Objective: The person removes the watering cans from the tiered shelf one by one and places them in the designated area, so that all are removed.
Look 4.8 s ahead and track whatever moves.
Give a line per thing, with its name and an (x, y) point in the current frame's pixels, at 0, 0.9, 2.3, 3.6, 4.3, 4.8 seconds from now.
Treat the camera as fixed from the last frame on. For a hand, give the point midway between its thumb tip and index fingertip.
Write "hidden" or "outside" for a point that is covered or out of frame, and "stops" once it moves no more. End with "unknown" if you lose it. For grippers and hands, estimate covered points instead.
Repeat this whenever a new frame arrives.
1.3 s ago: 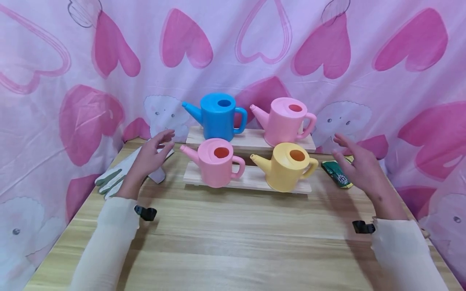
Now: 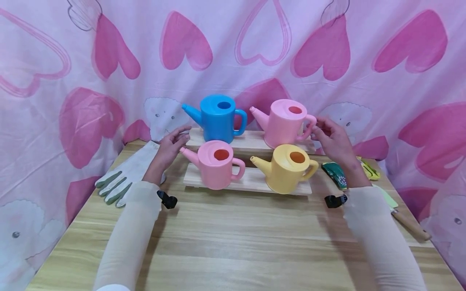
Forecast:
pink watering can: (285, 124) (288, 122) (351, 128) (333, 161) (329, 162) (324, 166)
right hand: (312, 122) (316, 123) (389, 136) (362, 177) (354, 178) (347, 182)

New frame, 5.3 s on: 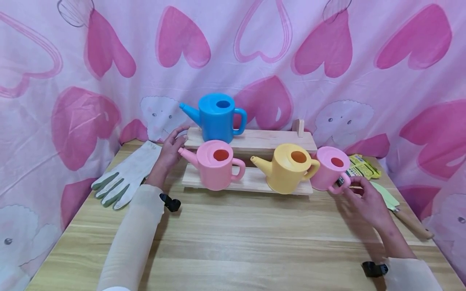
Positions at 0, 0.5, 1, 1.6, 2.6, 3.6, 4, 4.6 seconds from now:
blue watering can: (216, 116) (216, 116) (216, 116) (216, 116) (216, 116) (217, 118) (218, 114) (229, 104)
right hand: (349, 185) (350, 183) (355, 159) (298, 134) (240, 111) (239, 114) (241, 109) (257, 100)

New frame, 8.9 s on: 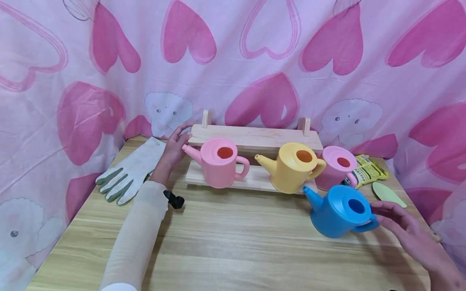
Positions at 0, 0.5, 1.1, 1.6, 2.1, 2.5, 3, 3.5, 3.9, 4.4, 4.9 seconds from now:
yellow watering can: (294, 167) (294, 167) (294, 167) (293, 167) (293, 166) (296, 161) (295, 150) (291, 164) (289, 189) (281, 209) (281, 213)
right hand: (377, 210) (362, 177) (323, 163) (314, 162) (315, 163) (321, 157) (325, 150) (322, 170) (319, 193) (308, 215) (307, 220)

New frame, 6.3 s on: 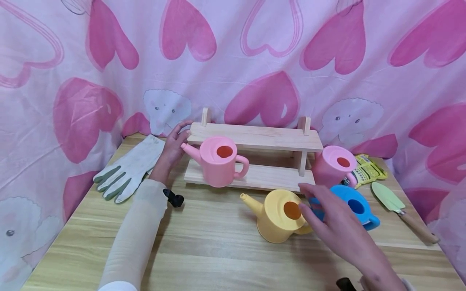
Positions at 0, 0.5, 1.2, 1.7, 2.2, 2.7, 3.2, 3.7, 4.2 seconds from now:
pink watering can: (218, 162) (218, 162) (218, 162) (218, 162) (217, 162) (207, 161) (202, 182) (209, 197) (209, 212)
right hand: (298, 198) (257, 180) (238, 161) (234, 167) (234, 166) (226, 167) (223, 188) (229, 209) (228, 219)

